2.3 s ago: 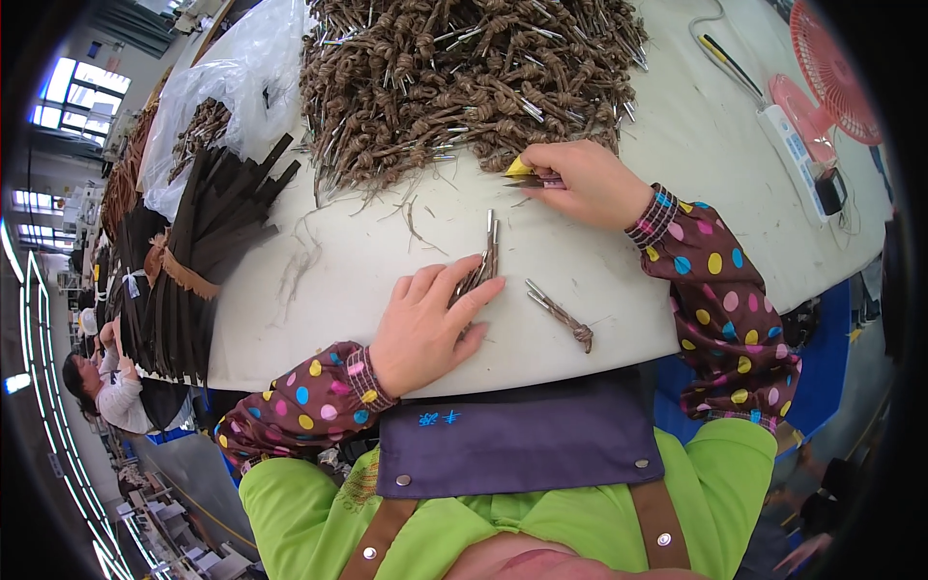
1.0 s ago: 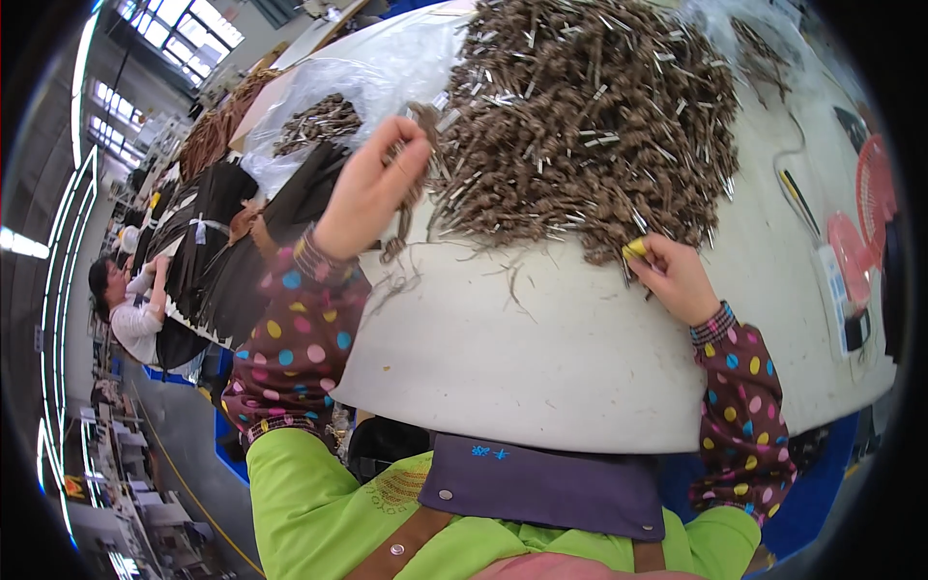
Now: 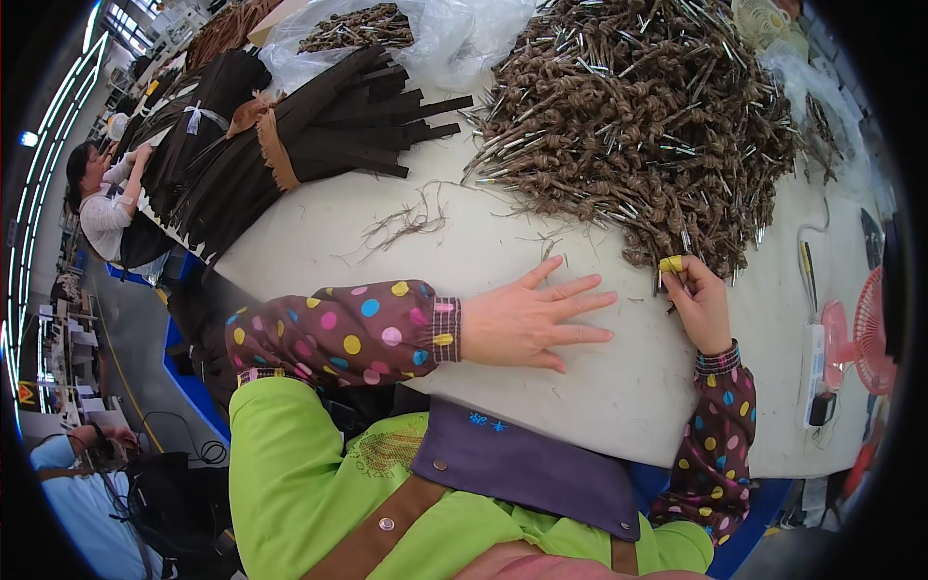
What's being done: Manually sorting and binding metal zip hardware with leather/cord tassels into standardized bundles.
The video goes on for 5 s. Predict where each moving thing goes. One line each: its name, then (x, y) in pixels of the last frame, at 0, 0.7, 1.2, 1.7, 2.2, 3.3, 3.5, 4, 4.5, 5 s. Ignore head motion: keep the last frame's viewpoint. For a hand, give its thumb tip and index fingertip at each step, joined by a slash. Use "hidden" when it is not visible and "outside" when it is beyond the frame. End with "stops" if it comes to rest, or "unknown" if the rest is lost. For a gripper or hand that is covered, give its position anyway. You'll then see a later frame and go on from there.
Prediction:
small metal thread snips: (682, 278) (686, 280) (691, 276) (670, 302) (661, 291) (666, 290) (665, 289) (653, 274) (635, 264) (656, 274)
brown knotted cord tassel with metal tips: hidden hidden (640, 218) (646, 290) (628, 262) (638, 257) (635, 256) (630, 257) (627, 259) (630, 247)
left hand: (553, 355)/(600, 323) (560, 201)/(560, 186) (608, 228)/(606, 220) (629, 297)/(635, 280) (599, 271)/(615, 234) (600, 234)/(612, 229) (598, 233)/(601, 229) (605, 247)/(607, 236) (612, 255)/(612, 244) (614, 225)/(613, 218)
right hand: (665, 278)/(667, 272) (671, 276)/(675, 277) (677, 274)/(678, 272) (649, 304)/(647, 284) (643, 288)/(649, 276) (653, 280)/(663, 266) (647, 281)/(660, 269) (638, 279)/(665, 266) (636, 279)/(660, 282) (643, 276)/(655, 261)

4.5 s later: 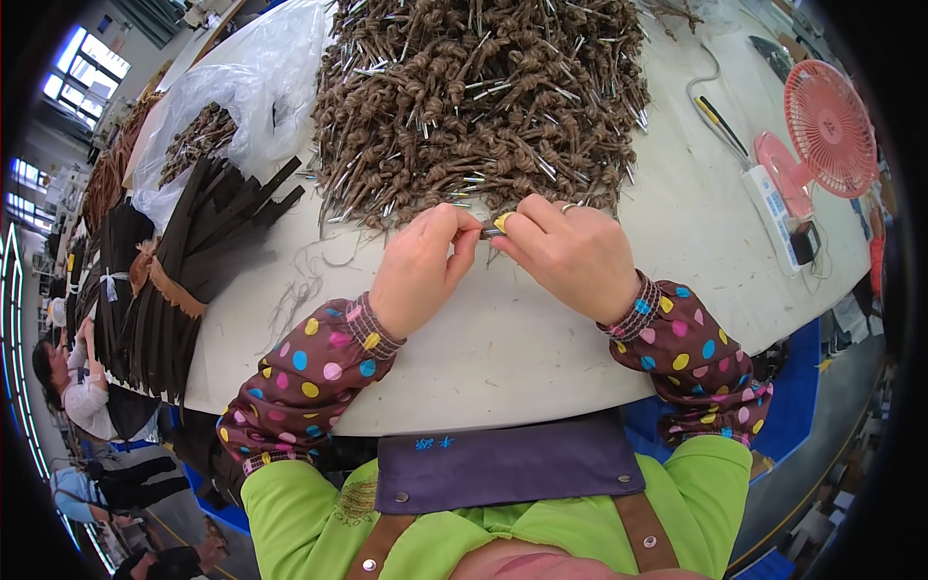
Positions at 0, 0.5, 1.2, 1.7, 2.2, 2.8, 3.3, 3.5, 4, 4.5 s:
small metal thread snips: (496, 232) (525, 229) (518, 233) (497, 242) (497, 251) (538, 220) (503, 215) (508, 209) (507, 212) (499, 208)
brown knotted cord tassel with metal tips: (486, 232) (483, 219) (488, 231) (485, 244) (489, 254) (501, 224) (483, 225) (478, 254) (482, 262) (477, 253)
left hand: (472, 236)/(463, 227) (452, 210)/(454, 200) (450, 229)/(456, 221) (467, 239)/(468, 234) (475, 245)/(474, 242) (473, 241)/(481, 208) (453, 241)/(461, 230) (455, 259)/(455, 256) (476, 254)/(468, 256) (473, 245)/(463, 252)
right hand: (507, 245)/(531, 235) (512, 238)/(519, 216) (504, 247)/(515, 239) (505, 253)/(530, 237) (511, 262)/(529, 245) (515, 234)/(527, 219) (497, 240)/(510, 223) (500, 236)/(504, 216) (495, 242)/(493, 219) (491, 234)/(494, 206)

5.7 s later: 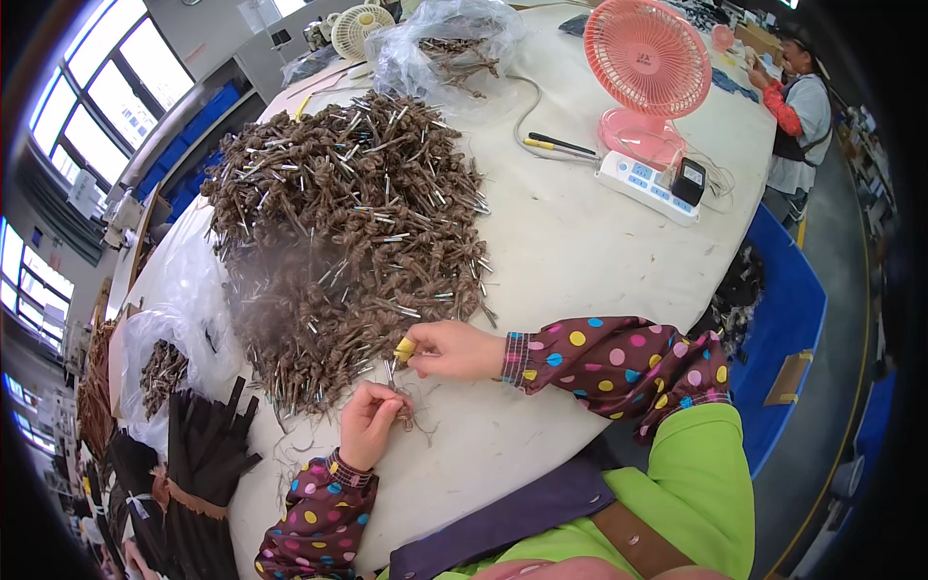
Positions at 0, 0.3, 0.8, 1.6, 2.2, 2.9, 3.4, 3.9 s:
small metal thread snips: (407, 357) (405, 352) (409, 356) (416, 352) (411, 317) (426, 378) (423, 385) (426, 373)
left hand: (394, 401)/(393, 399) (396, 397)/(396, 396) (400, 401)/(399, 397) (404, 402)/(404, 399) (396, 389)/(397, 389) (399, 382)/(397, 379) stops
right hand: (412, 364)/(408, 357) (412, 360)/(409, 353) (411, 364)/(410, 359) (417, 365)/(413, 359) (411, 343)/(416, 339) (421, 393)/(433, 375) stops

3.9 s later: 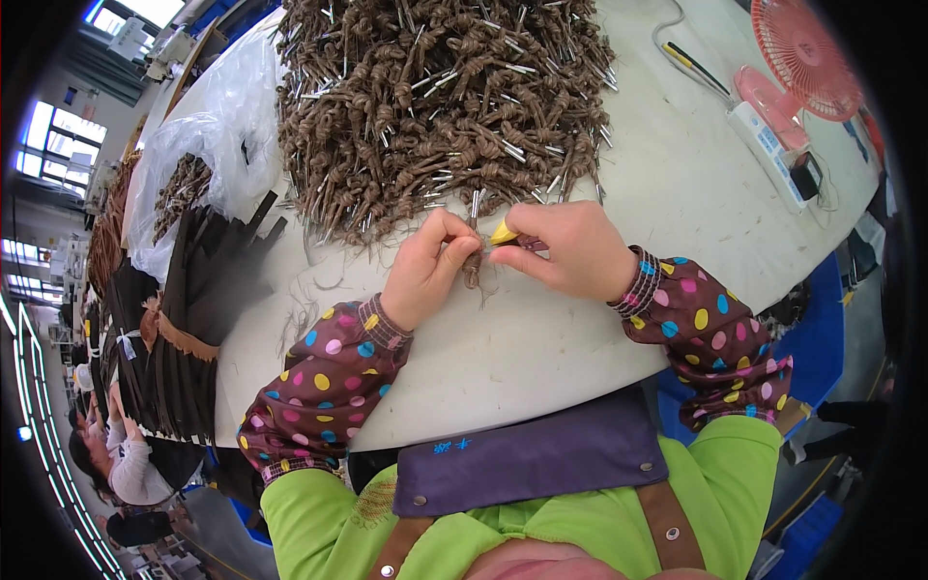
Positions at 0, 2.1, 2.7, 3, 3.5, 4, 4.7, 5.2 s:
small metal thread snips: (510, 242) (501, 217) (523, 201) (525, 160) (494, 201) (514, 184) (526, 221) (511, 242)
brown knotted cord tassel with metal tips: (473, 246) (499, 267) (509, 256) (513, 218) (483, 246) (498, 245) (462, 226) (472, 233)
left hand: (472, 242)/(468, 242) (484, 287)/(487, 272) (470, 267)/(472, 260) (460, 230)/(460, 180) (459, 262)/(467, 250) (475, 244)/(482, 239) (457, 233)/(458, 232) (469, 241)/(468, 237)
right hand: (501, 261)/(520, 239) (486, 240)/(483, 233) (501, 219)/(495, 216) (509, 188)/(501, 180) (478, 229)/(479, 217) (500, 210)/(485, 200) (509, 224)/(520, 215) (497, 256)/(519, 240)

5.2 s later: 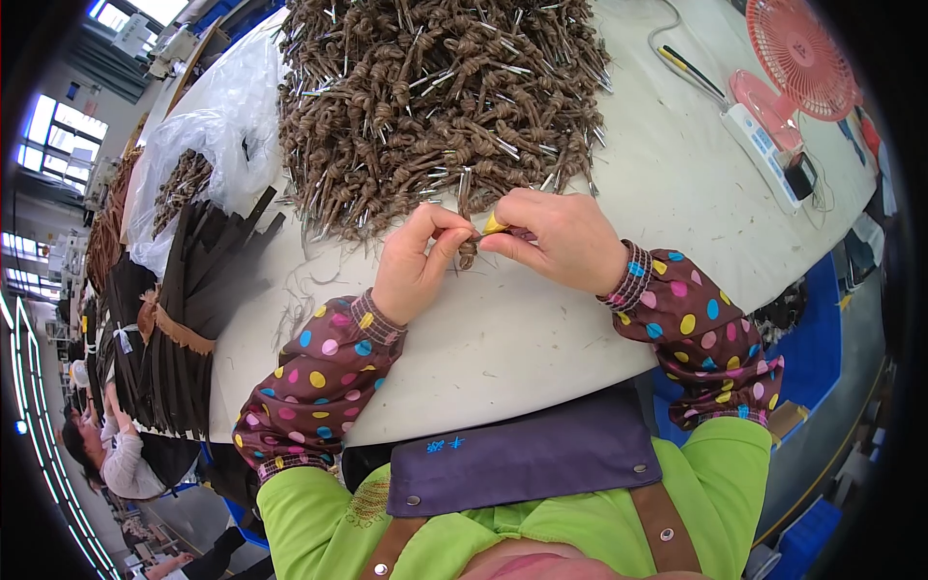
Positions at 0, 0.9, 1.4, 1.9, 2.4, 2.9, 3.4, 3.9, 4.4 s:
small metal thread snips: (503, 232) (545, 155) (532, 175) (556, 172) (540, 197) (576, 158) (515, 199) (530, 200) (534, 193)
brown knotted cord tassel with metal tips: (465, 223) (490, 206) (499, 233) (512, 225) (495, 310) stops
brown knotted cord tassel with metal tips: hidden hidden hidden hidden hidden (510, 206) (482, 233) (491, 212) (489, 208)
left hand: (462, 231)/(462, 227) (432, 217)/(441, 193) (398, 321)/(415, 286) (498, 263)/(510, 226) (422, 210)/(414, 193) (466, 244)/(471, 222) (456, 248)/(465, 227) (449, 234)/(439, 193) (407, 225)/(412, 212)
right hand: (490, 246)/(511, 230) (511, 176)/(508, 157) (503, 207)/(498, 186) (524, 207)/(520, 186) (526, 215)/(520, 204) (552, 175)/(543, 148) (501, 225)/(496, 210) (503, 228)/(501, 199) (510, 218)/(504, 185)

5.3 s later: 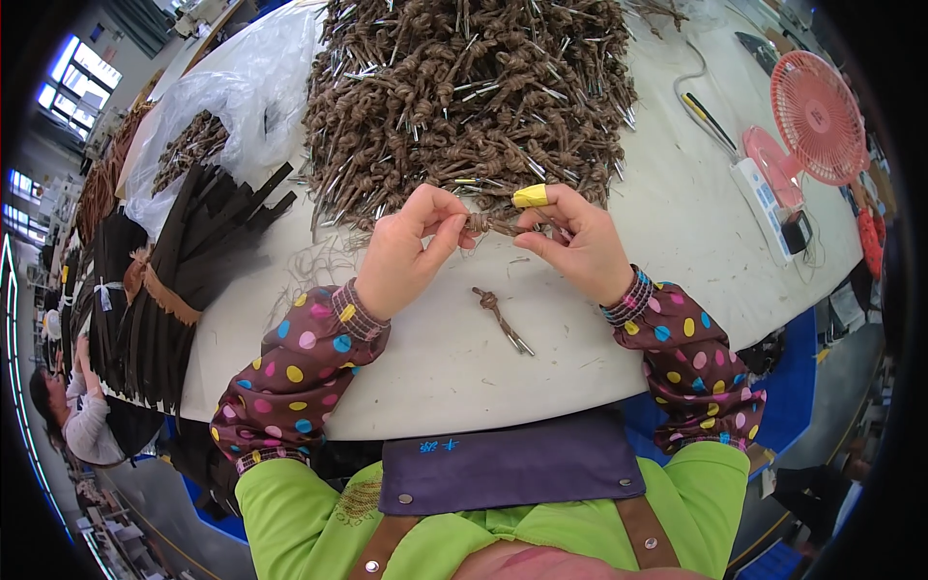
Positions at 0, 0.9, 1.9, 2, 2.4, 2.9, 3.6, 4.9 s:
small metal thread snips: (548, 225) (499, 231) (509, 221) (481, 220) (548, 187) (529, 211) (519, 241) (504, 248)
brown knotted cord tassel with metal tips: (496, 226) (483, 235) (485, 214) (451, 212) (530, 224) (515, 239) (503, 255) (497, 280)
left hand: (460, 224)/(459, 217) (470, 232)/(465, 227) (464, 212)/(477, 207) (435, 213)/(443, 216) (444, 209)/(442, 190) (465, 219)/(474, 206) (466, 226)/(470, 215) (475, 240)/(477, 232)
right hand: (521, 241)/(524, 197) (508, 245)/(531, 228) (507, 239)/(517, 216) (484, 237)/(492, 213) (526, 202)/(521, 212) (510, 220)/(510, 240) (500, 251)/(501, 237) (498, 258)/(520, 244)

